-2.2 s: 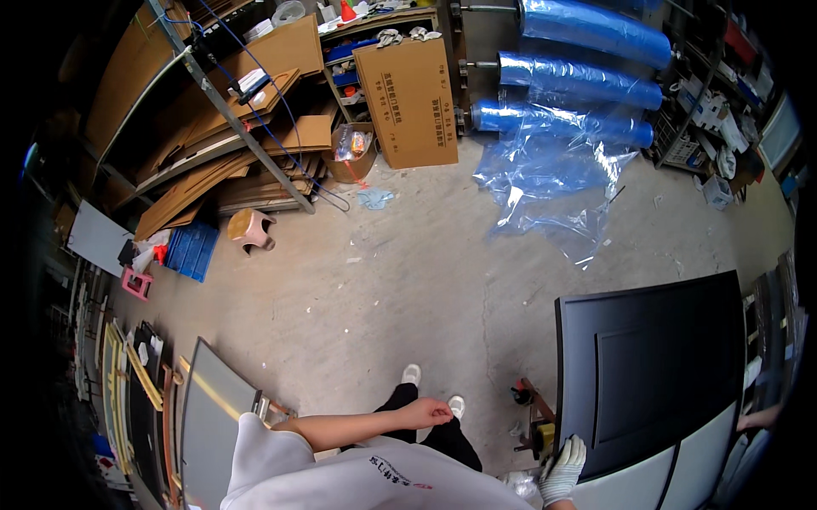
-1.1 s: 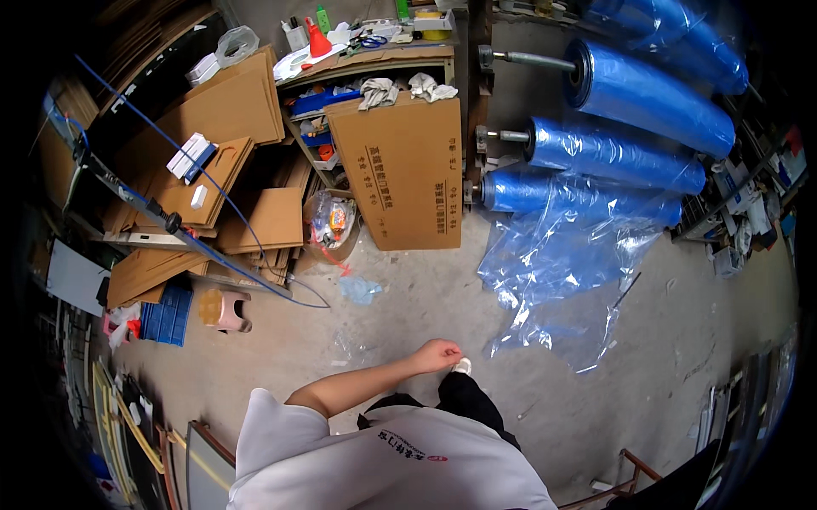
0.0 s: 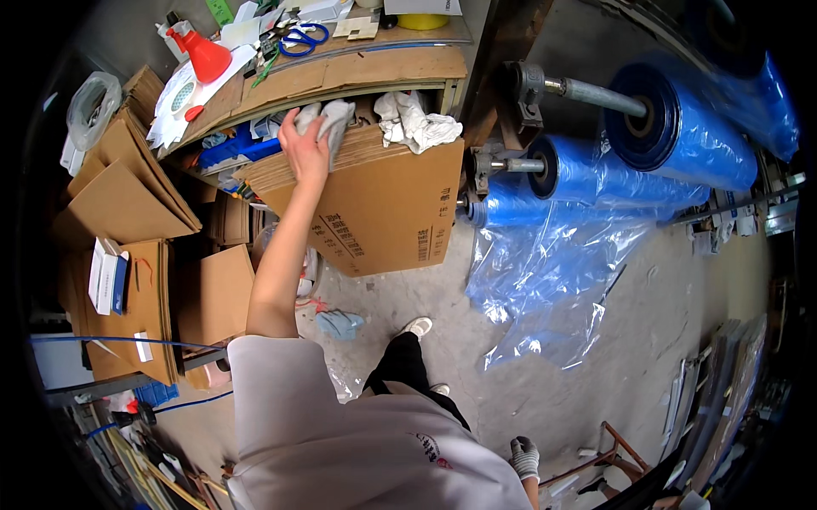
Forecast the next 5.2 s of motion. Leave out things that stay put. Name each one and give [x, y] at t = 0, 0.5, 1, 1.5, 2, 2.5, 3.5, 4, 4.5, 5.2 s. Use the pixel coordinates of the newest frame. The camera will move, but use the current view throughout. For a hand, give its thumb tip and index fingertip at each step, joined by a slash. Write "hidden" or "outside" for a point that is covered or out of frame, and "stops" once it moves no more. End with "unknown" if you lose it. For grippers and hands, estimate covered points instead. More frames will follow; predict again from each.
white cloth rag: [327, 124] [418, 138] [518, 459] outside outside outside outside outside outside outside
left hand: [326, 128]/[319, 119] [378, 145]/[375, 140] [526, 451]/[529, 442] outside outside outside outside outside outside outside
right hand: [514, 440]/[517, 438] [475, 459]/[475, 458] [462, 502]/[459, 496] outside outside outside outside outside outside outside

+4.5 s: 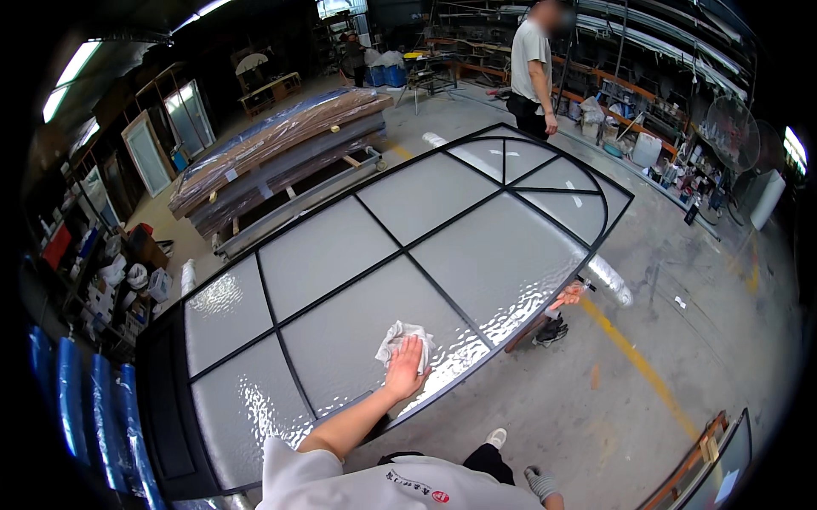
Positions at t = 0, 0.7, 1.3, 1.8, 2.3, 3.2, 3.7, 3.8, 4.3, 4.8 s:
white cloth rag: [403, 344] [449, 247] [516, 233] [516, 233] [516, 233] hidden hidden hidden hidden hidden
left hand: [429, 368]/[418, 339] [450, 250]/[441, 242] [352, 461]/[240, 359] unknown
right hand: [526, 471]/[529, 469] [562, 436]/[562, 435] [558, 435]/[557, 435] [548, 413]/[550, 411] [546, 430]/[549, 430] [543, 458]/[544, 460] [576, 487]/[574, 488] [583, 484]/[583, 484] [636, 422]/[635, 426] [663, 396]/[660, 403]

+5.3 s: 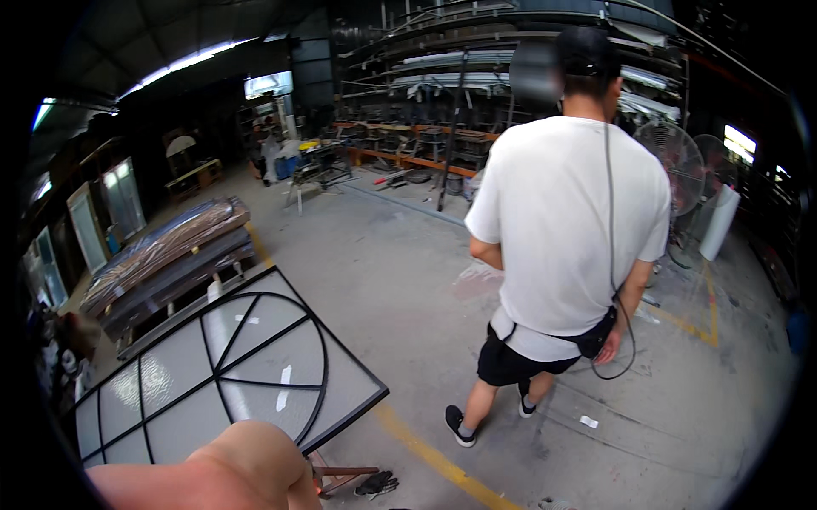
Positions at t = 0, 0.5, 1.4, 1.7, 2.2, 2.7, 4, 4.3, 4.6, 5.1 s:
left hand: [168, 450]/[161, 435] [213, 398]/[204, 389] outside outside outside outside [497, 267]/[525, 262] unknown
right hand: [531, 504]/[535, 501] [557, 383]/[564, 376] [428, 380]/[418, 391] [439, 368]/[424, 377] [420, 374]/[403, 380] [396, 388]/[380, 393] [392, 316]/[389, 320] [432, 310]/[432, 314] [408, 305]/[409, 308] [384, 277]/[383, 280]

